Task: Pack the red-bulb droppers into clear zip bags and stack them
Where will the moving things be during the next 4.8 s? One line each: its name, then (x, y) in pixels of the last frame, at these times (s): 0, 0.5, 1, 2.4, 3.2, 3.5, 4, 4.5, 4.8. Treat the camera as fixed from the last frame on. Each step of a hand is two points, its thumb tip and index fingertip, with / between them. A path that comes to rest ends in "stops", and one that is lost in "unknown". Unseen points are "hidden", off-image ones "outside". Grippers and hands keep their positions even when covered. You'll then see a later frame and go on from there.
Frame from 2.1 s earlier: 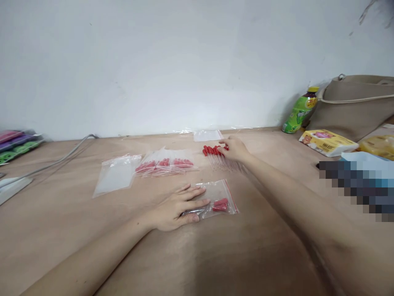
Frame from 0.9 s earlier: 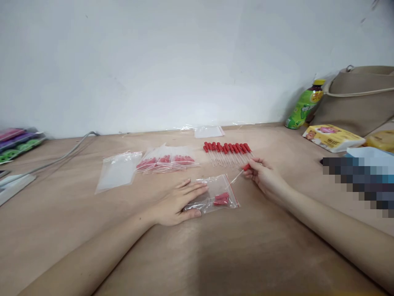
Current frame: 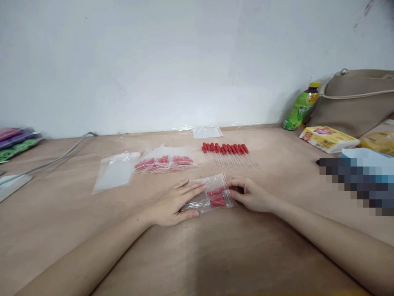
red-bulb dropper: hidden (224, 146) (228, 143) (208, 190) stops
red-bulb dropper: hidden hidden hidden hidden (214, 147) (235, 140) (242, 173) (237, 171) (222, 182)
right hand: (226, 191)/(220, 194) (220, 144)/(220, 145) (226, 137)/(227, 139) (223, 186)/(220, 189) (212, 145)/(214, 146) (235, 134)/(237, 133) (251, 161)/(258, 162) (241, 166)/(247, 166) (226, 182)/(230, 179)

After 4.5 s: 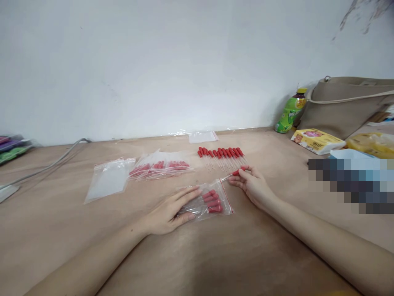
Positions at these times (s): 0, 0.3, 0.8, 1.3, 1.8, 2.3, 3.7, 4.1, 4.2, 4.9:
clear zip bag: (206, 201) (205, 200) (204, 200) (205, 199) (208, 201) (231, 172) (183, 163) stops
clear zip bag: hidden hidden hidden hidden hidden (110, 178) hidden (114, 170) (117, 161) (202, 201)
red-bulb dropper: (232, 174) (218, 186) (206, 191) (205, 192) (205, 192) hidden hidden hidden hidden hidden
red-bulb dropper: hidden hidden hidden hidden hidden hidden (209, 157) (209, 150) (217, 145) (235, 175)
left hand: (192, 214)/(202, 191) (192, 214)/(202, 191) (193, 213)/(203, 192) (192, 214)/(204, 195) (194, 215)/(208, 198) (191, 211)/(201, 193) unknown
right hand: (236, 169)/(242, 168) (222, 185)/(226, 182) (214, 188)/(209, 191) (217, 189)/(217, 192) (215, 190)/(219, 192) (244, 163)/(238, 162) (203, 156)/(206, 157) (208, 151)/(210, 156) (214, 150)/(216, 154) (231, 174)/(241, 165)

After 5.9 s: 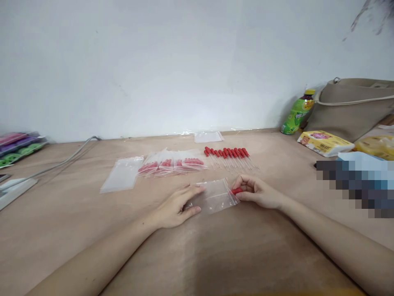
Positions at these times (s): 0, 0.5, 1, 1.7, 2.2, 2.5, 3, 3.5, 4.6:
red-bulb dropper: (229, 192) (220, 200) (217, 202) (217, 205) stops
red-bulb dropper: hidden hidden hidden hidden (211, 156) (213, 156) (249, 172) (229, 189) (216, 201)
left hand: (200, 209)/(207, 189) (202, 213)/(208, 192) (201, 212)/(208, 193) (201, 211)/(204, 204) (200, 211)/(211, 203) (201, 211)/(211, 203) (200, 209)/(211, 203) (199, 211)/(206, 185) (199, 211)/(208, 195)
right hand: (237, 197)/(238, 191) (229, 199)/(226, 198) (226, 196)/(233, 197) (233, 174)/(234, 174) (208, 155)/(209, 153) (212, 155)/(211, 155) (243, 169)/(253, 156) (237, 189)/(236, 186) (233, 189)/(230, 197)

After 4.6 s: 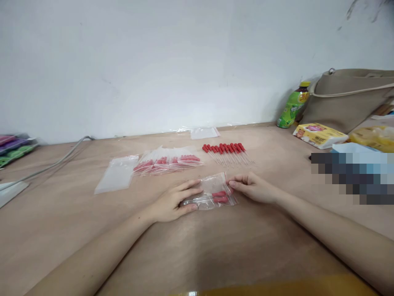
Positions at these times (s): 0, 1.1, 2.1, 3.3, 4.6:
red-bulb dropper: hidden (219, 147) (232, 178) (211, 195) (211, 195)
red-bulb dropper: hidden hidden hidden (211, 152) (248, 168)
right hand: (228, 185)/(226, 192) (219, 148)/(220, 150) (240, 172)/(238, 171) (225, 160)/(224, 160) (245, 160)/(252, 157)

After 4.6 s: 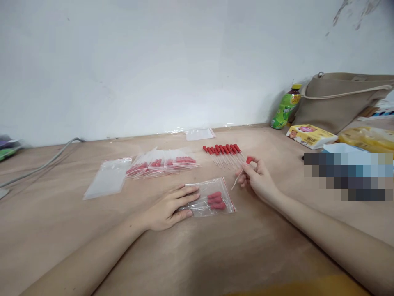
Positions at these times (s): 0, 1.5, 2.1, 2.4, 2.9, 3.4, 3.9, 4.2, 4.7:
red-bulb dropper: (243, 169) (204, 192) stops
red-bulb dropper: (209, 154) (209, 154) (209, 154) (207, 153) (245, 166) (236, 172) (233, 175) (224, 185) (216, 184)
right hand: (241, 161)/(247, 159) (222, 183)/(220, 184) (207, 154)/(211, 153) (206, 152)/(209, 154) (236, 168)/(250, 154) (233, 170)/(242, 164) (234, 171)/(239, 169) (226, 188)/(227, 183) (223, 183)/(216, 179)

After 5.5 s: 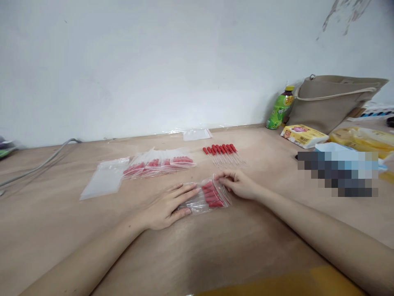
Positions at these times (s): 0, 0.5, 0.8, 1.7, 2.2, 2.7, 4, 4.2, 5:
clear zip bag: (205, 195) (207, 194) (225, 148) (190, 159) stops
clear zip bag: hidden hidden (94, 181) (94, 181) (105, 175) (111, 161) (206, 197) stops
red-bulb dropper: (209, 155) (209, 155) (209, 155) (209, 155) (209, 156) (225, 163) (222, 185) (221, 191) (211, 201)
left hand: (190, 210)/(201, 190) (188, 209)/(198, 188) (187, 208)/(198, 195) (127, 159)/(122, 157) (121, 174)/(112, 171) (121, 156)/(121, 160) (194, 210)/(198, 185) (194, 210)/(200, 186) (193, 212)/(199, 194)
right hand: (217, 179)/(215, 182) (215, 183)/(217, 184) (239, 143)/(236, 140) (213, 160)/(214, 163) (204, 153)/(209, 154) (223, 161)/(224, 159) (230, 179)/(234, 175) (231, 191)/(233, 184) (224, 187)/(226, 202)

